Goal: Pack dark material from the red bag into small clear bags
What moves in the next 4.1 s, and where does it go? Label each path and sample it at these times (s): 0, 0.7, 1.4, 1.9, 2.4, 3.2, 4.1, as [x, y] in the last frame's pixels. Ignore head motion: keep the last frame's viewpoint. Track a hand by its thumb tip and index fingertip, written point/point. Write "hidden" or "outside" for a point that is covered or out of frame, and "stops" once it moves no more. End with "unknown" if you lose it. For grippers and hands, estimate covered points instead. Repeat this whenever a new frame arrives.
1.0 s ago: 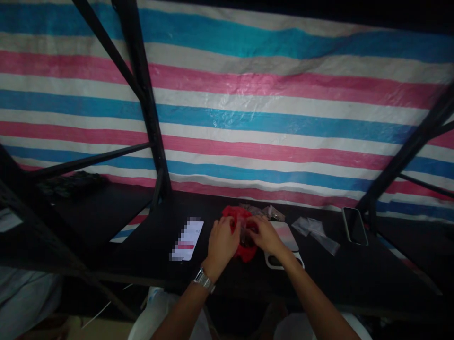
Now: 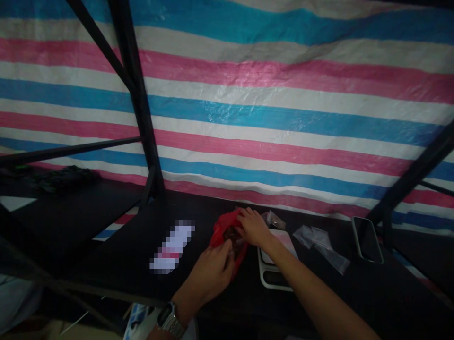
red plastic bag: [228, 234] [223, 236] [223, 236] [223, 236] [225, 240] [231, 234] [232, 243]
small clear zip bag: [231, 241] [241, 239] [242, 233] [232, 231] [206, 247] [200, 235] [204, 242]
left hand: [231, 252]/[235, 257] [241, 234]/[243, 235] [249, 232]/[243, 226] [232, 227]/[235, 219] [219, 244]/[217, 243] [221, 236]/[208, 225] [220, 242]/[211, 230]
right hand: [237, 228]/[233, 222] [249, 235]/[243, 227] [251, 230]/[253, 232] [251, 226]/[253, 230] [246, 239]/[239, 235] [249, 247]/[244, 243] [235, 246]/[232, 243]

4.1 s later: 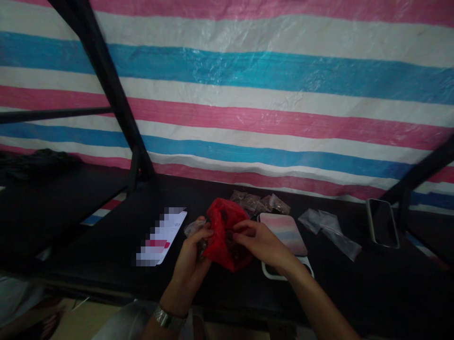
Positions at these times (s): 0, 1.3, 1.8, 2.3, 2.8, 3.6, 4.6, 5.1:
small clear zip bag: [196, 231] [222, 234] [214, 232] [211, 237] [193, 234] [193, 231] [216, 232] [209, 231]
small clear scoop cup: [231, 236] [232, 229] [235, 215] [240, 233] [236, 235] [233, 240] [222, 224] [233, 211]
left hand: [214, 231]/[204, 218] [222, 240]/[223, 216] [218, 231]/[210, 211] [217, 244]/[213, 219] [213, 235]/[205, 219] [215, 233]/[205, 216] [221, 237]/[222, 220] [217, 229]/[217, 214]
right hand: [232, 235]/[229, 231] [231, 235]/[223, 225] [235, 224]/[233, 208] [240, 234]/[238, 227] [237, 237]/[234, 230] [231, 235]/[227, 236] [225, 234]/[217, 221] [236, 221]/[233, 208]

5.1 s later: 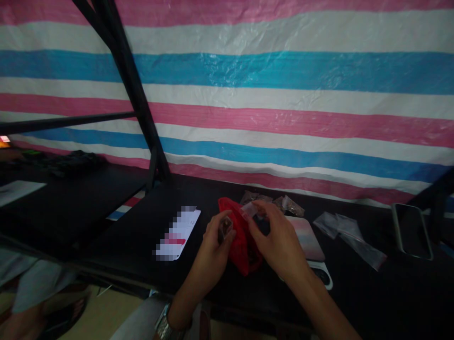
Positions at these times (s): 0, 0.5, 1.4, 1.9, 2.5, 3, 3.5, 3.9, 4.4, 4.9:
red plastic bag: [240, 238] [237, 237] [223, 240] [232, 248] [233, 238] [235, 236] [236, 236] [233, 233] [241, 237] [228, 233]
small clear zip bag: [224, 230] [223, 239] [176, 232] [212, 235] [251, 238] [301, 237] [310, 238] [310, 238] [310, 238] [303, 239]
small clear scoop cup: [248, 211] [250, 230] hidden hidden hidden [257, 233] hidden hidden hidden hidden
left hand: [232, 228]/[231, 213] [234, 242]/[225, 225] [200, 219]/[183, 209] unknown
right hand: [250, 220]/[247, 207] [249, 233]/[243, 221] [239, 246]/[236, 241] [250, 234]/[246, 229] [261, 232]/[259, 244] [307, 218]/[304, 217] [269, 220]/[261, 210] [260, 221]/[252, 215] [305, 206]/[297, 203] [304, 220]/[300, 222]

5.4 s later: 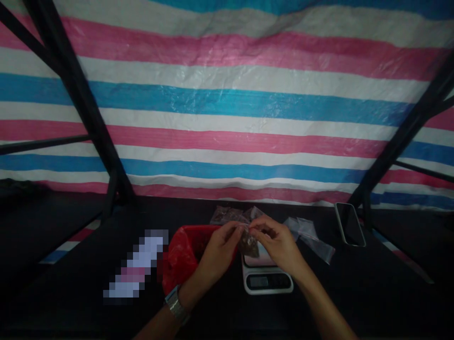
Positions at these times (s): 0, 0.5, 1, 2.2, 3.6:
small clear zip bag: [248, 242] [238, 244] [241, 240] [254, 214] [258, 215]
left hand: [245, 226]/[249, 229] [235, 227]/[238, 238] [236, 230]/[240, 232] [243, 267]/[258, 257] [232, 256]/[236, 236]
right hand: [248, 228]/[248, 228] [246, 226]/[249, 224] [244, 224]/[251, 217] [256, 203]/[256, 208] [237, 250]/[223, 233]

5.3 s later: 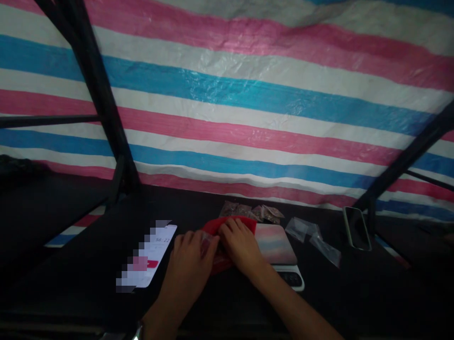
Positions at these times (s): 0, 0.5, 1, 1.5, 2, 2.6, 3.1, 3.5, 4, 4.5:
red plastic bag: [223, 241] [227, 245] [227, 248] [230, 250] [223, 253] [215, 258] stops
small clear zip bag: [206, 243] [210, 239] [206, 242] [205, 241] [202, 234] [225, 231] [225, 230] [228, 231] [225, 232] [201, 226]
small clear scoop cup: hidden [232, 241] [241, 239] [235, 247] [232, 245] [236, 228] [236, 224] [240, 222] [235, 231] [222, 248]
left hand: [215, 238]/[211, 242] [223, 227]/[222, 242] [211, 226]/[223, 227] [206, 224]/[219, 229] [211, 229]/[208, 226] [226, 240]/[225, 220] [230, 236]/[225, 216] [231, 239]/[229, 215] [228, 241]/[228, 214] [211, 221]/[203, 209]
right hand: [223, 237]/[219, 236] [235, 244]/[229, 240] [243, 244]/[240, 238] [236, 255]/[234, 251] [236, 239]/[235, 242] [231, 236]/[228, 225] [232, 231]/[230, 218] [231, 231]/[233, 218] [234, 240]/[234, 226] [223, 247]/[224, 240]

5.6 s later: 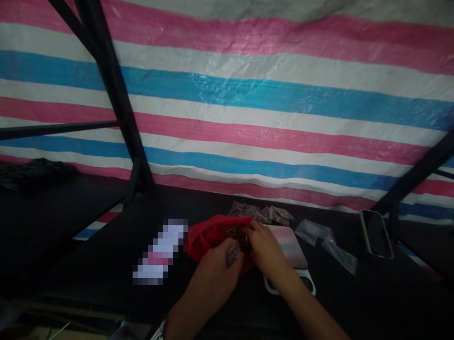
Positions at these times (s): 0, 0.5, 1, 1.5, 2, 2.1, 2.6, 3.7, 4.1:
red plastic bag: [219, 240] [219, 235] [229, 232] [231, 237] [234, 239] [234, 239] [233, 241] [229, 237] [229, 237]
small clear zip bag: [233, 254] [233, 266] [210, 253] [208, 260] [205, 252] [207, 251] [207, 249] [237, 235] [235, 235]
small clear scoop cup: hidden [242, 234] [241, 240] [242, 237] [237, 240] [236, 242] [235, 242] [245, 228] [246, 230]
left hand: [240, 255]/[244, 257] [244, 256]/[243, 251] [223, 238]/[218, 241] [220, 257]/[212, 246] [219, 252]/[212, 240] [220, 252]/[214, 240] [221, 242]/[209, 229] [240, 243]/[235, 218] [239, 242]/[233, 220]
right hand: [252, 241]/[240, 232] [244, 235]/[241, 230] [239, 248]/[230, 245] [240, 239]/[235, 233] [235, 242]/[231, 241] [232, 242]/[228, 243] [237, 234]/[232, 239] [239, 237]/[234, 223] [237, 239]/[239, 230]

